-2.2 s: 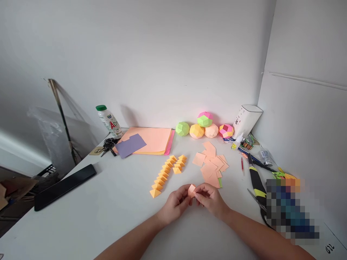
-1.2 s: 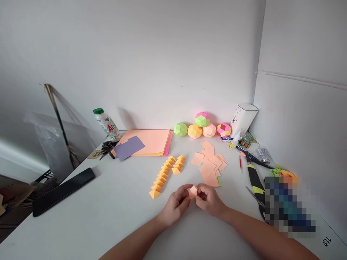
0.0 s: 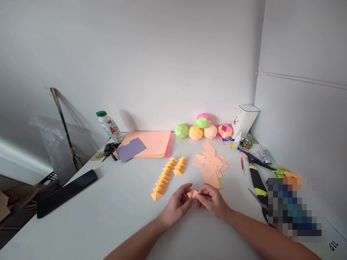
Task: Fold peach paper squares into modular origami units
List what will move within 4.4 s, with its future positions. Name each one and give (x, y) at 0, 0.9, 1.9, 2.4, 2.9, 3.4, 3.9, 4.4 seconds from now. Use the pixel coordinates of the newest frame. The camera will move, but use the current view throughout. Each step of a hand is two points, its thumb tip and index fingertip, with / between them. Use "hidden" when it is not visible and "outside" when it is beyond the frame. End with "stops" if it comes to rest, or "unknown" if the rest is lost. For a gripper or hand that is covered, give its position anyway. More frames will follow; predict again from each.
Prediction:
peach folded origami unit: (192, 194) (192, 197) (192, 193) (194, 196) (192, 195) (193, 193) (194, 186) (178, 177)
left hand: (195, 197)/(195, 189) (192, 193)/(194, 191) (192, 200)/(196, 188) (194, 201)/(198, 191) (191, 192)/(194, 186) (190, 190)/(189, 197) (198, 210)/(199, 216) (209, 228)/(217, 208)
right hand: (198, 195)/(199, 197) (195, 202)/(191, 207) (196, 198)/(198, 194) (198, 202)/(202, 203) (198, 200)/(193, 194) (198, 192)/(196, 195) (199, 187)/(200, 192) (182, 175)/(182, 178)

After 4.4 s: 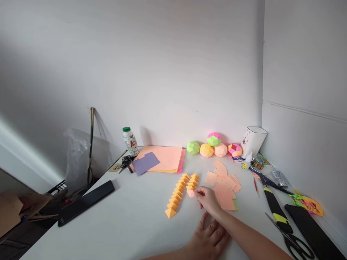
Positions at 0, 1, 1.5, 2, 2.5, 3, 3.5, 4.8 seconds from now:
left hand: (225, 255)/(232, 230) outside/(226, 230) outside/(222, 220) outside/(212, 214) outside/(210, 211) outside/(209, 209) outside/(214, 213) outside/(225, 231)
right hand: (194, 192)/(194, 195) (199, 193)/(207, 195) (202, 187)/(210, 193) (198, 196)/(208, 213) (193, 195)/(205, 208) (197, 185)/(202, 211) (210, 197)/(197, 204) (211, 187)/(208, 198)

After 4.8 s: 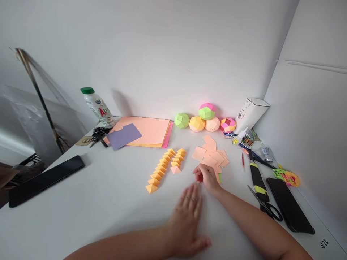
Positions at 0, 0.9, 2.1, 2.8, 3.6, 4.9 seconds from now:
peach paper square: (214, 168) (205, 167) (200, 175) (199, 187) (199, 185) (190, 183)
left hand: (211, 249)/(209, 205) (201, 227)/(209, 199) (201, 228)/(210, 198) (203, 228)/(211, 200) (202, 227)/(212, 199) (188, 178)/(194, 188)
right hand: (200, 164)/(195, 175) (201, 173)/(200, 168) (204, 173)/(197, 169) (198, 190)/(189, 190) (198, 184)/(191, 185) (194, 199)/(188, 203)

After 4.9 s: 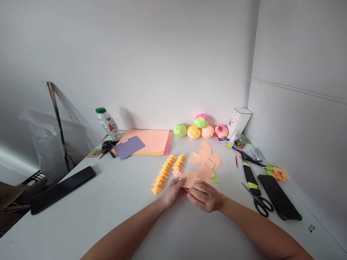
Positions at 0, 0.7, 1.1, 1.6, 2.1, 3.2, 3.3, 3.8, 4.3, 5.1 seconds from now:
peach paper square: (189, 180) (193, 180) (190, 176) (192, 182) (187, 186) (184, 188) stops
left hand: (187, 176)/(193, 186) (195, 185)/(189, 190) (190, 185)/(190, 184) (190, 179)/(188, 185) (186, 183)/(186, 194) (185, 189)/(186, 192) (185, 190)/(186, 192) (185, 189)/(185, 191) (186, 189)/(183, 192) (183, 185)/(181, 195)
right hand: (193, 195)/(188, 199) (188, 202)/(182, 203) (190, 189)/(181, 185) (204, 174)/(196, 168) (192, 192)/(184, 192) (187, 184)/(186, 182) (186, 184)/(188, 187) stops

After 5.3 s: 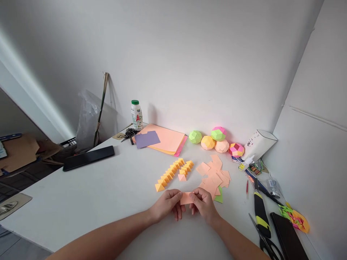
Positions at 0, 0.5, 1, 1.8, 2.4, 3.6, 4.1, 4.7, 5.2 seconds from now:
left hand: (184, 191)/(182, 204) (188, 198)/(182, 205) (188, 198)/(183, 205) (186, 198)/(185, 200) (187, 201)/(181, 205) (184, 192)/(182, 198) (186, 194)/(184, 197) (185, 191)/(184, 197) (185, 189)/(180, 197)
right hand: (190, 193)/(192, 199) (190, 193)/(191, 199) (186, 204)/(186, 206) (192, 199)/(195, 201) (187, 200)/(190, 204) (187, 197)/(184, 197) (188, 197)/(186, 191) (186, 206)/(183, 195) (187, 205)/(183, 193)

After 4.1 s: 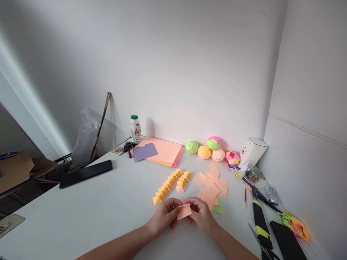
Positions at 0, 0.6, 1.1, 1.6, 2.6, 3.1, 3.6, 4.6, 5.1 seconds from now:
peach paper square: (184, 211) (182, 208) (181, 205) (181, 206) (181, 206) (182, 206) (182, 203) stops
right hand: (185, 209)/(184, 202) (184, 217)/(181, 207) (185, 217)/(181, 205) (184, 218)/(181, 204) (184, 216)/(181, 210) (185, 213)/(182, 213) (185, 213)/(181, 208) (185, 208)/(187, 211) (185, 208)/(187, 212)

